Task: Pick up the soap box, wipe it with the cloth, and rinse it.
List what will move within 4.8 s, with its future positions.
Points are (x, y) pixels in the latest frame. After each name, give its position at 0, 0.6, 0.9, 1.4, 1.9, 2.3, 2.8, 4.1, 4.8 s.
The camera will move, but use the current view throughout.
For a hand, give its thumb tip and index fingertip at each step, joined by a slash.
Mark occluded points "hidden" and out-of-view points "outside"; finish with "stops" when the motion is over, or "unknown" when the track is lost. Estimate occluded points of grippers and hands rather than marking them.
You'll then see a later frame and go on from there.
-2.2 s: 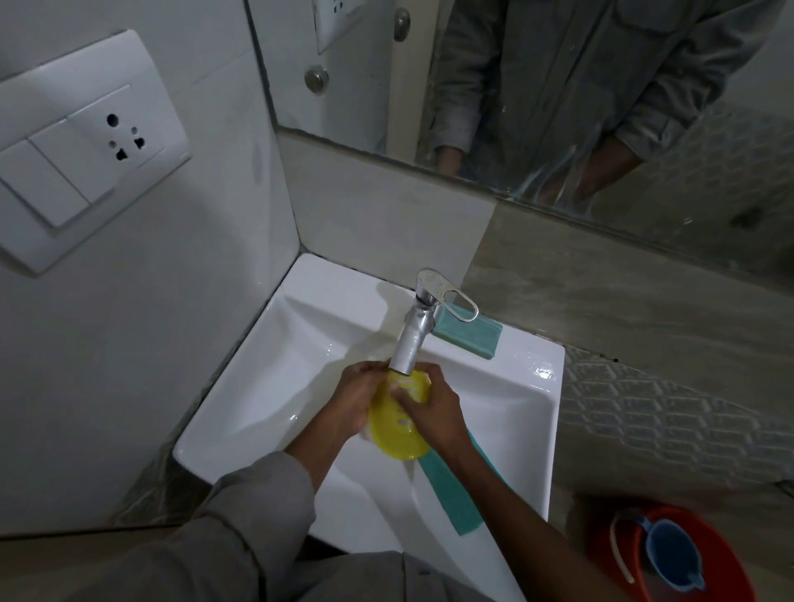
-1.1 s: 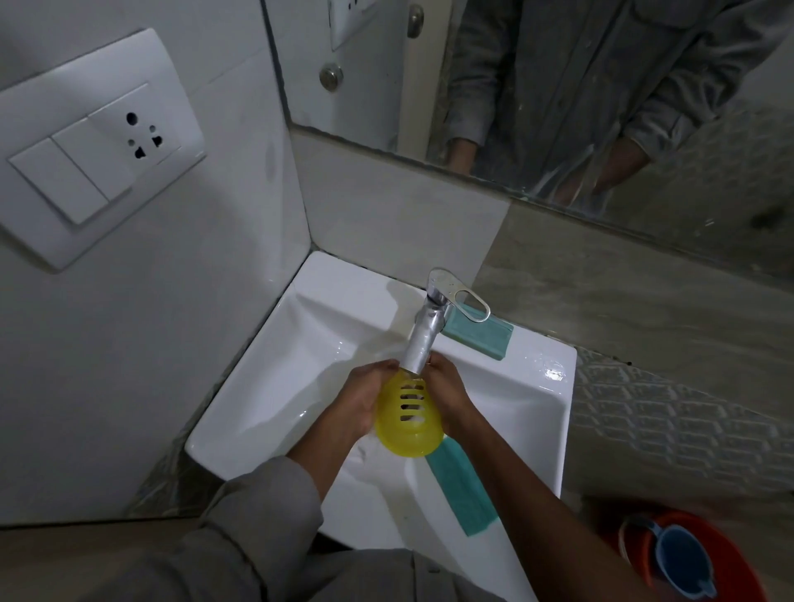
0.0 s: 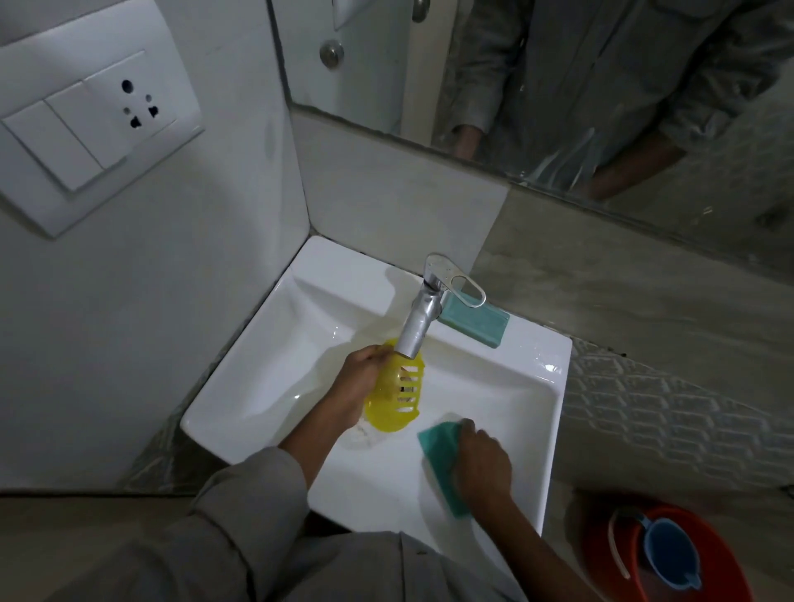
yellow slotted soap box: (396, 390) (377, 411) (372, 414) (384, 387) (372, 367) (372, 357) (383, 381) (394, 400) (379, 372)
teal cleaning cloth: (443, 462) (376, 357) (386, 349) (393, 336) (397, 380) (398, 385) (465, 389) (417, 392) (379, 418)
left hand: (397, 358)/(405, 358) (390, 370)/(403, 354) (384, 374)/(398, 368) (387, 366)/(402, 360) (381, 367)/(400, 373) (380, 361)/(386, 360) (378, 373)/(383, 369) (378, 346)/(420, 370) (353, 336)/(398, 362)
right hand: (460, 455)/(469, 427) (384, 375)/(375, 349) (381, 367)/(371, 360) (392, 346)/(384, 354) (382, 419)/(380, 378) (413, 457)/(395, 405) (465, 380)/(463, 380) (419, 390)/(423, 370) (360, 446)/(359, 411)

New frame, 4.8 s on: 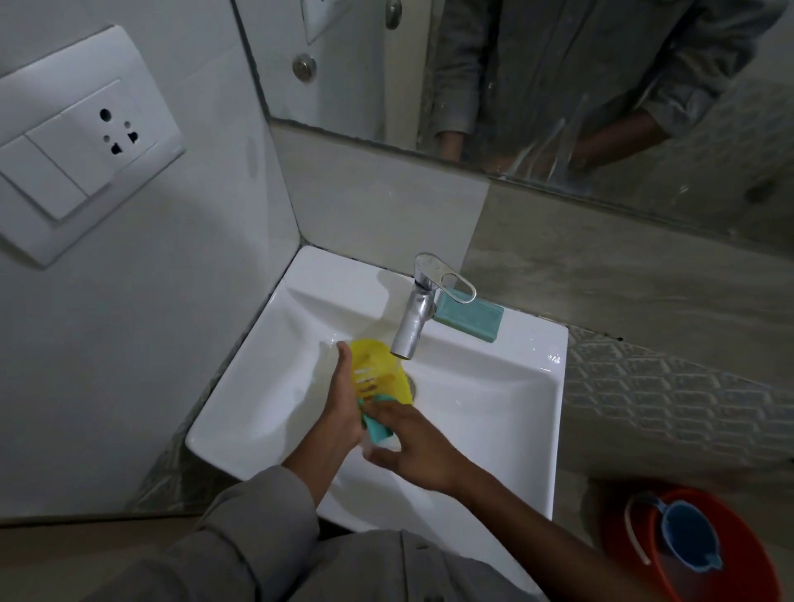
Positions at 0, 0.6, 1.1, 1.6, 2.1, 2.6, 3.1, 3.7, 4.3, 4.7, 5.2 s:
yellow slotted soap box: (378, 375) (391, 418) (393, 393) (405, 413) (394, 379) (393, 396) (408, 399) (380, 391) (343, 409) (341, 421) (342, 417)
teal cleaning cloth: (378, 420) (406, 369) (457, 362) (409, 373) (392, 420) (386, 404) (422, 399) (452, 382) (431, 373) (437, 374) (466, 309)
left hand: (350, 342)/(397, 364) (403, 362)/(419, 388) (377, 344)/(408, 369) (410, 355)/(436, 372) (385, 346)/(417, 367) (397, 347)/(419, 367) (410, 353)/(426, 372) (363, 342)/(385, 366) (324, 356)/(338, 378) (321, 365)/(332, 382) (321, 362)/(331, 376)
right hand: (364, 450)/(361, 415) (434, 429)/(389, 371) (463, 367)/(450, 348) (411, 372)/(414, 367) (396, 408)/(394, 410) (392, 398)/(390, 397) (426, 388)/(420, 379) (438, 388)/(434, 387) (426, 356)/(435, 387) (434, 372)/(445, 390) (456, 317)/(460, 294)

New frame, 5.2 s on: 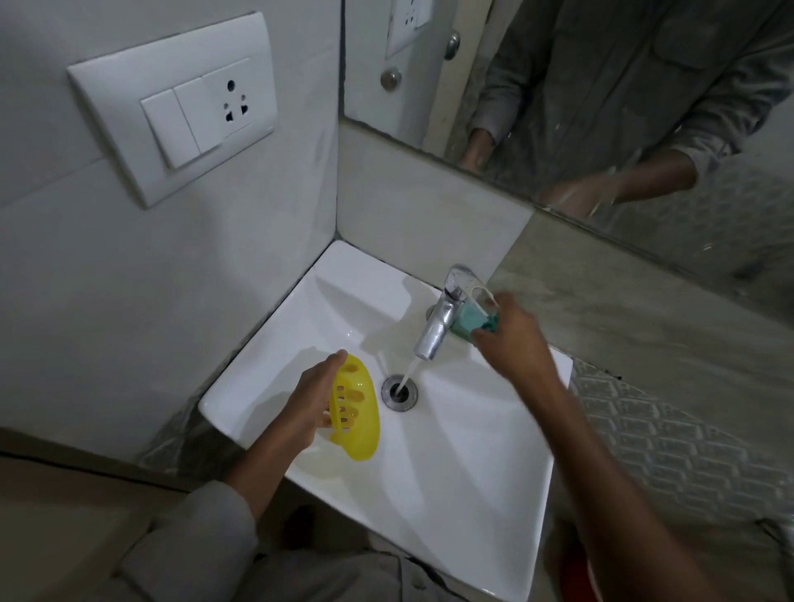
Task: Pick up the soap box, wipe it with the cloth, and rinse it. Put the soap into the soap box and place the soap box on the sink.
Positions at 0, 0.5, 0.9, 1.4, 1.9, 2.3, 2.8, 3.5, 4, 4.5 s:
yellow slotted soap box: (354, 407) (327, 398) (285, 385) (294, 365) (320, 365) (377, 341) (378, 353) (380, 376) (400, 390) (449, 429)
teal cleaning cloth: (489, 324) (375, 292) (368, 279) (362, 268) (377, 285) stops
teal soap bar: (469, 319) (469, 319) (469, 319) (469, 319) (469, 319) (469, 319) (483, 321) (477, 323) (490, 365) (445, 416)
left hand: (342, 351)/(348, 367) (316, 346)/(327, 358) (283, 338)/(299, 351) (281, 331)/(300, 344) (309, 329)/(321, 344) (384, 354)/(365, 330) (371, 345)/(361, 332) (359, 343)/(359, 340) (363, 353)/(369, 360) (411, 383)/(435, 394)
right hand: (480, 328)/(486, 308) (346, 277)/(379, 316) (332, 267)/(356, 292) (364, 274)/(370, 238) (385, 399)/(379, 417) (483, 395)/(486, 378) (477, 336)/(483, 314) (477, 351)/(482, 313) (479, 386)/(502, 341) (437, 431)/(456, 387)

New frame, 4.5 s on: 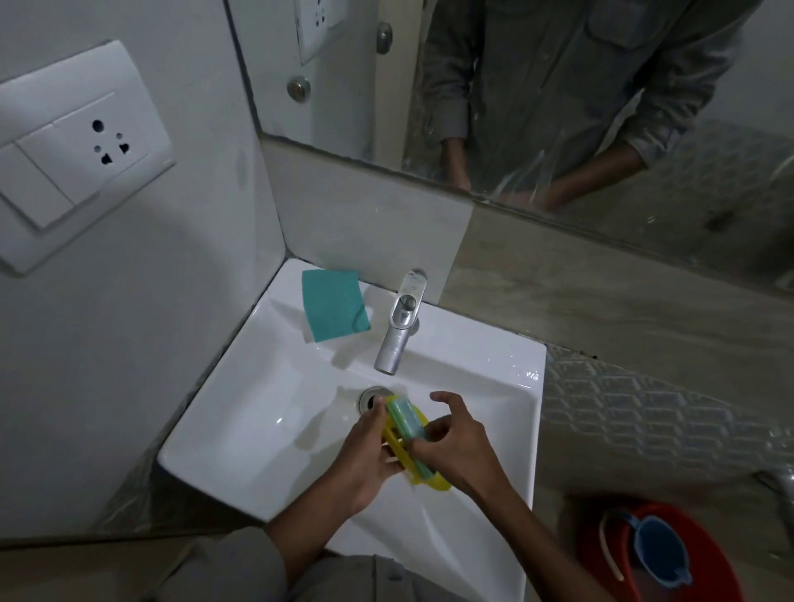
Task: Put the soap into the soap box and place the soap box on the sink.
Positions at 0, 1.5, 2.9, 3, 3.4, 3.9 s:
yellow slotted soap box: (407, 452) (323, 413) (335, 421) stops
teal soap bar: (409, 433) (328, 411) (334, 418) stops
chrome faucet lever: (408, 299) (408, 299) (424, 294) (425, 295) (428, 298) (414, 294)
left hand: (379, 398)/(407, 405) (298, 378)/(288, 362) (446, 319)/(410, 248) (448, 318)/(413, 255) (457, 316)/(411, 255) (413, 327)/(430, 262)
right hand: (409, 446)/(427, 394) (362, 425)/(352, 428) (369, 378)/(367, 381) (371, 378)/(368, 381) (375, 384)/(373, 385) (387, 399)/(385, 403)

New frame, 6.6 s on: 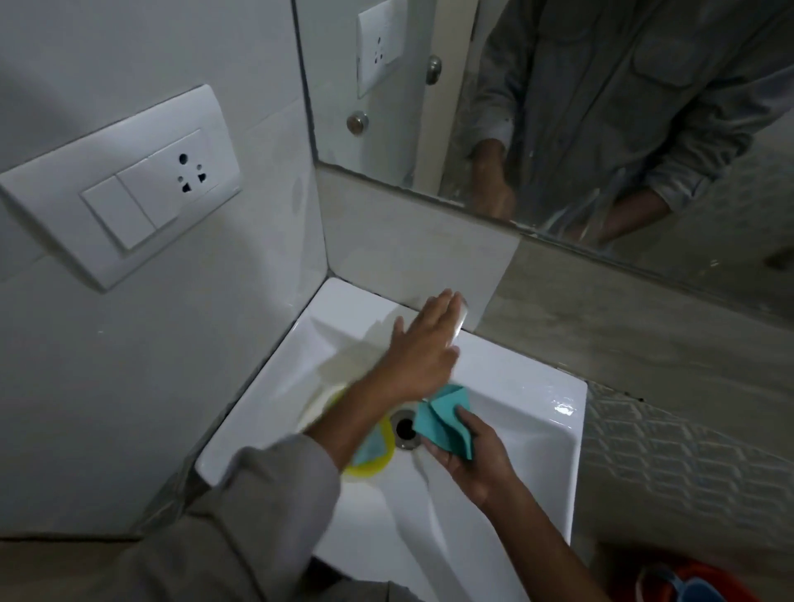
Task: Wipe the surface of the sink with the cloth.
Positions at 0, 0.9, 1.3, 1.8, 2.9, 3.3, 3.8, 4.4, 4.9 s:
teal cleaning cloth: (444, 420) (481, 363) (520, 370) (597, 398) (616, 388) (527, 363) (444, 431) (417, 422) (417, 422)
right hand: (451, 409)/(434, 404) (446, 382)/(461, 341) (498, 391)/(508, 351) (608, 418)/(626, 383) (587, 404)/(598, 382) (509, 387)/(526, 351) (446, 420)/(440, 393) (417, 410)/(409, 387) (421, 408)/(413, 387)

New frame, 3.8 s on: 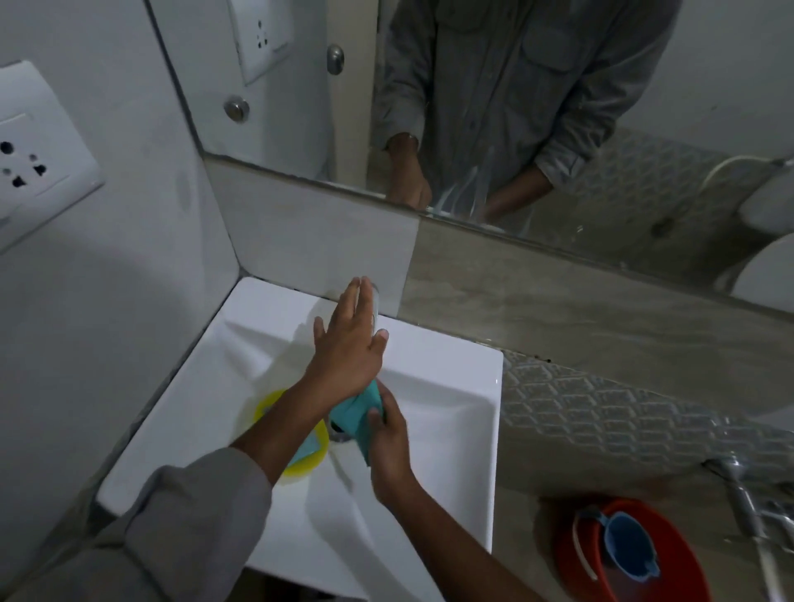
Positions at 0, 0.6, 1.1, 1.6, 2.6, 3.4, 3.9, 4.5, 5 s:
yellow slotted soap box: (301, 449) (301, 449) (301, 449) (301, 449) (301, 449) (301, 449) (301, 449) (301, 449) (293, 432)
teal cleaning cloth: (357, 413) (339, 408) (339, 406) (387, 416) hidden (505, 355) (450, 343) (356, 438) (401, 477)
teal soap bar: (306, 446) (306, 446) (306, 446) (306, 446) (306, 446) (306, 446) (306, 446) (306, 446) (292, 430)
left hand: (382, 327)/(365, 277) (378, 328)/(364, 281) (380, 327)/(364, 278) (382, 324)/(363, 271) (371, 331)/(376, 266) (371, 331)/(377, 267) (371, 330)/(378, 266) (360, 301)/(349, 262) (259, 414)/(263, 409)
right hand: (373, 406)/(365, 380) (346, 400)/(336, 379) (350, 398)/(340, 379) (390, 401)/(382, 400) (395, 359)/(403, 394) (483, 369)/(505, 348) (406, 358)/(444, 338) (379, 433)/(355, 412) (415, 480)/(390, 460)

